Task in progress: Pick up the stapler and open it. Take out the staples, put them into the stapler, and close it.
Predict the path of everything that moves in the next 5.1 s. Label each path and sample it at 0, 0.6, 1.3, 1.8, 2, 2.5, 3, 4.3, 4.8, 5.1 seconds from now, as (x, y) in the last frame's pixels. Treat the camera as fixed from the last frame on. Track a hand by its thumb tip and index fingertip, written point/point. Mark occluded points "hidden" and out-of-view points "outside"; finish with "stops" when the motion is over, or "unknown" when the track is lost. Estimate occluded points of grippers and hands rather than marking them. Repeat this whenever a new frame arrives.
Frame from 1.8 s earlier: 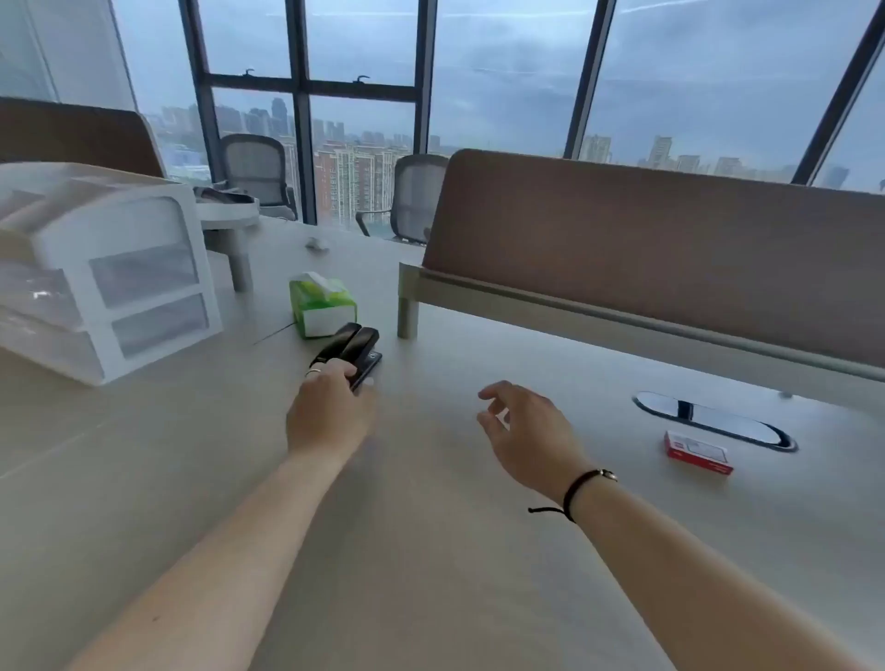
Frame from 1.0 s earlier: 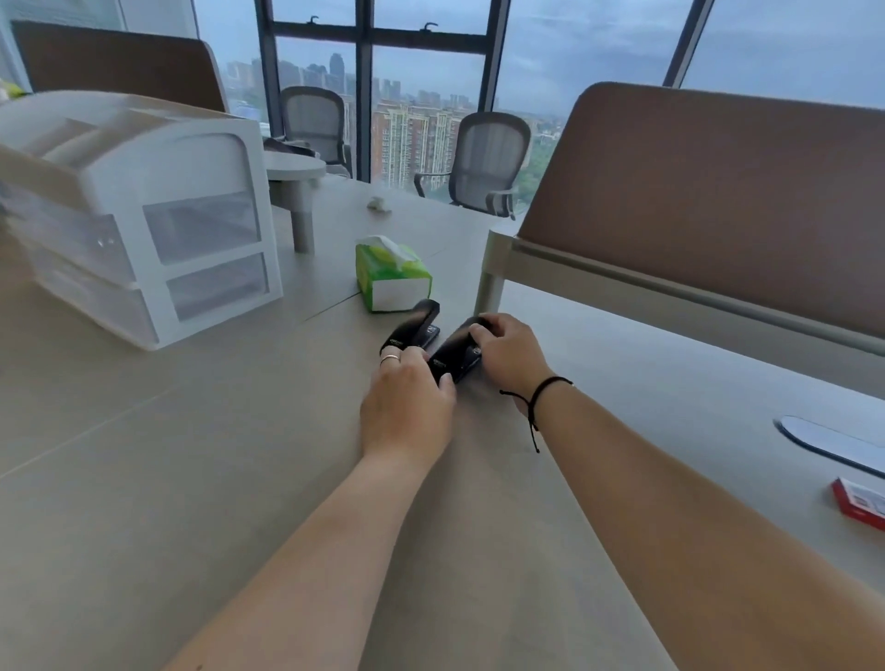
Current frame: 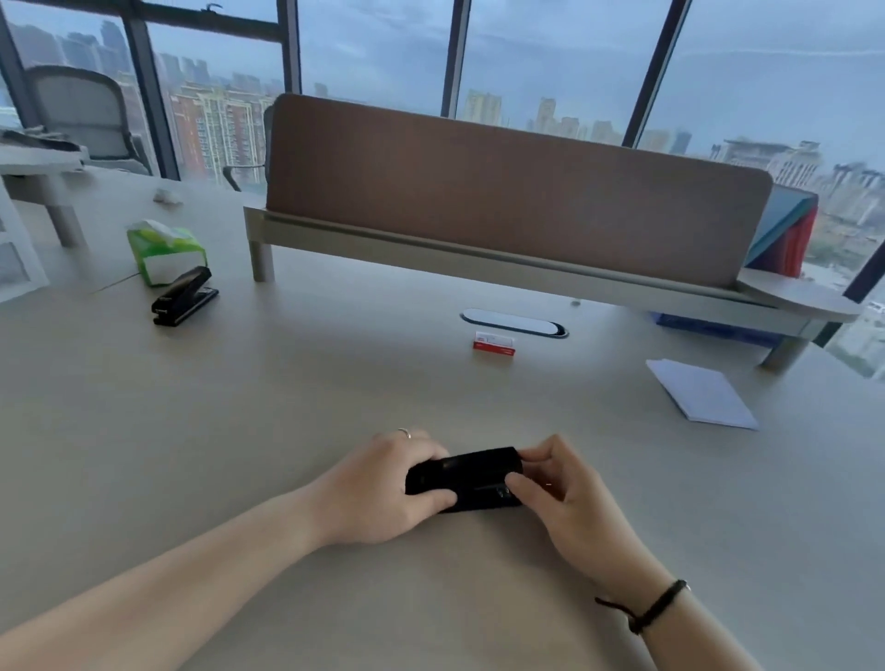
black stapler: (465, 480) (488, 499) (416, 494) (415, 496) (415, 496) (417, 506) stops
red and white staple box: (494, 343) (494, 343) (494, 343) (494, 343) (494, 343) (494, 343) (489, 361) (476, 441) stops
left hand: (456, 494)/(456, 476) (523, 517)/(514, 485) (330, 499)/(331, 469) (333, 492)/(348, 461) (400, 394)/(395, 401) (419, 360)/(418, 366) (423, 370)/(420, 372) (450, 448)/(453, 426) (439, 450)/(439, 428) (425, 447)/(428, 426)
right hand: (508, 479)/(516, 470) (491, 528)/(512, 519) (501, 526)/(515, 512) (504, 526)/(514, 509) (502, 524)/(515, 508) (497, 377)/(508, 362) (486, 367)/(494, 355) (478, 461)/(487, 427) (488, 458)/(491, 430) (489, 460)/(496, 436)

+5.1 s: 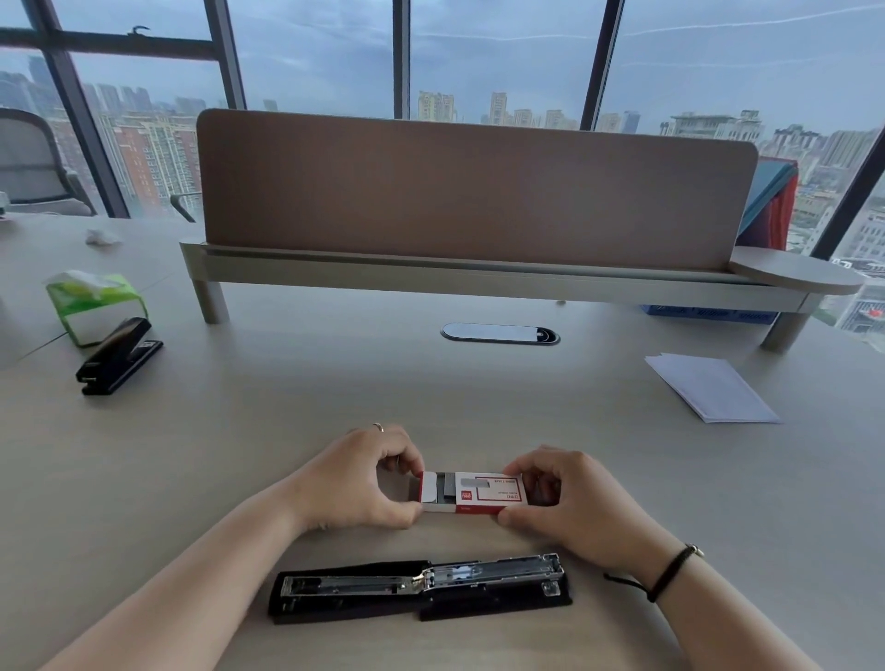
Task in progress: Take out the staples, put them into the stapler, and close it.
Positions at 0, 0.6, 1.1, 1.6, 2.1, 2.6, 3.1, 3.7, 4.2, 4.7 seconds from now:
small strip of staples: hidden hidden hidden hidden hidden hidden hidden hidden (435, 482) (408, 463)
left hand: (420, 509)/(421, 481) (446, 491)/(446, 478) (444, 499)/(444, 480) (447, 495)/(442, 481) (439, 503)/(438, 482) (449, 494)/(440, 484) (444, 497)/(440, 486) (438, 497)/(438, 488) (437, 491)/(437, 485) (401, 479)/(408, 474)

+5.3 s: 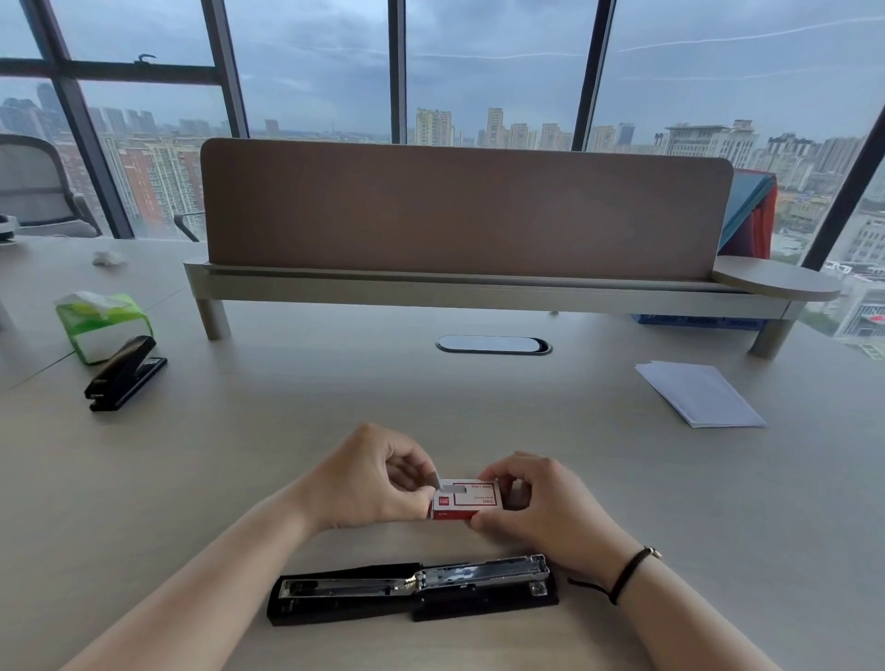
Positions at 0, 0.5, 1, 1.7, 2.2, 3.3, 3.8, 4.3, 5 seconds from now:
black stapler: (415, 589) (415, 589) (415, 589) (415, 589) (415, 589) (435, 585) (452, 584) (480, 571) (485, 578)
small strip of staples: (438, 483) (457, 493) (481, 505) (511, 565) hidden hidden hidden hidden hidden
left hand: (425, 495)/(436, 491) (447, 510)/(461, 502) (485, 522)/(504, 503) (519, 579)/(519, 517) (508, 581)/(509, 570) (393, 616)/(392, 574) (426, 576)/(446, 467) (505, 597)/(505, 554) (504, 599)/(499, 566)
right hand: (470, 517)/(476, 481) (473, 465)/(495, 501) (473, 511)/(497, 538) (515, 563)/(517, 551) (515, 576)/(519, 561) (521, 592)/(528, 569) (517, 606)/(520, 571) (515, 609)/(528, 585) (525, 565)/(515, 560)

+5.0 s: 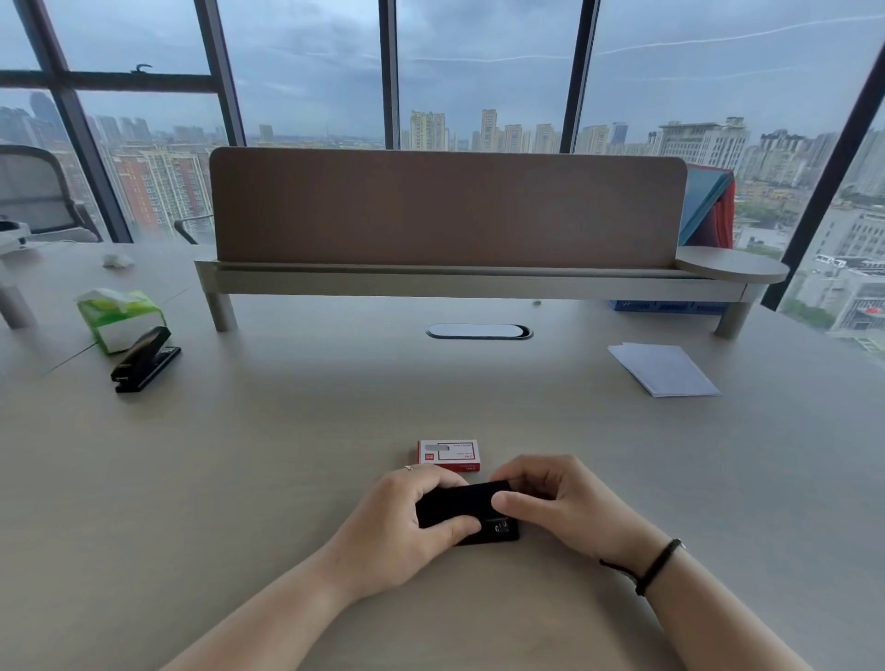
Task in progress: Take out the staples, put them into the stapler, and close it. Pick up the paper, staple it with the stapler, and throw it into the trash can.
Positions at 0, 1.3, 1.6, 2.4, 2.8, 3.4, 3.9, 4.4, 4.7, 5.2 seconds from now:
black stapler: (462, 510) hidden hidden hidden hidden (457, 515) (465, 527) (472, 529) (474, 530) (486, 531)
white sheet of paper: (665, 369) (671, 361) (676, 360) (666, 361) (657, 339) (594, 476) (565, 527) stops
left hand: (476, 522)/(473, 498) (631, 362)/(620, 342) (630, 349)/(635, 350) (623, 353)/(618, 355) (633, 330)/(625, 335) (541, 426)/(507, 454) (534, 444)/(469, 470) (522, 458)/(473, 479) (518, 455)/(470, 477) (504, 460)/(487, 494)
right hand: (494, 496)/(486, 493) (658, 381)/(670, 380) (655, 379)/(664, 395) (653, 387)/(653, 374) (653, 382)/(672, 338) (592, 480)/(586, 483) (567, 517)/(560, 511) (559, 521)/(553, 511) (561, 522)/(555, 511) (561, 504)/(556, 502)

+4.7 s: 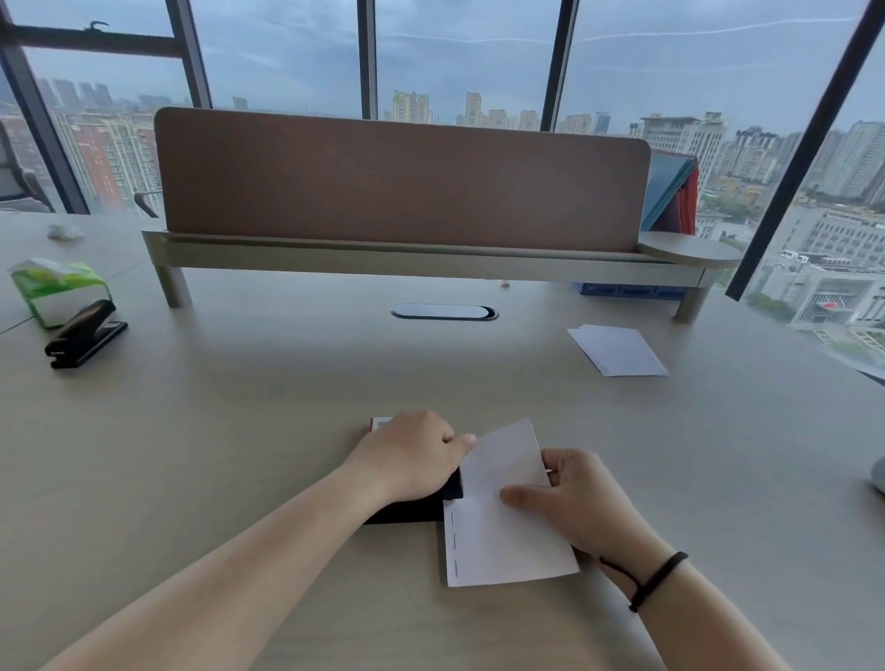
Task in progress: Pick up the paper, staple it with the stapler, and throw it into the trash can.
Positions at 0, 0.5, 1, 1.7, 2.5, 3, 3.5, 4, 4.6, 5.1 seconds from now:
black stapler: (413, 502) (424, 503) (429, 505) (431, 476) stops
white sheet of paper: (505, 506) (507, 511) (508, 512) (504, 508) (522, 435) (516, 441) (557, 465) outside outside outside
left hand: (468, 430)/(418, 452) (454, 436)/(435, 469) (445, 446)/(437, 472) (437, 386)/(405, 428) (480, 430)/(472, 442) (470, 435)/(459, 451) (513, 454)/(511, 470) outside outside outside
right hand: (507, 495)/(501, 485) (507, 478)/(503, 476) (511, 463)/(504, 460) (515, 479)/(506, 473) (579, 413)/(541, 399) (560, 457)/(597, 481) (623, 504)/(625, 537) outside outside outside

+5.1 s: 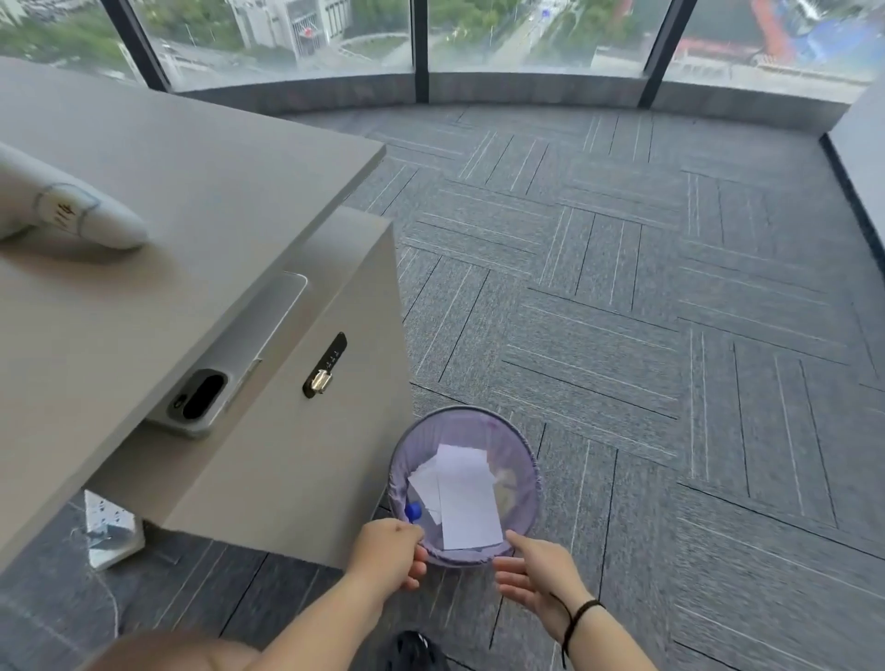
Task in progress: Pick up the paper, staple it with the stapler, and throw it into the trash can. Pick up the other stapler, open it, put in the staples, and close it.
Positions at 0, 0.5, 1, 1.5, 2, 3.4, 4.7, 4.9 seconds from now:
left hand: (414, 537)/(426, 548) (347, 475)/(361, 494) unknown
right hand: (505, 534)/(502, 548) (422, 475)/(417, 481) outside unknown

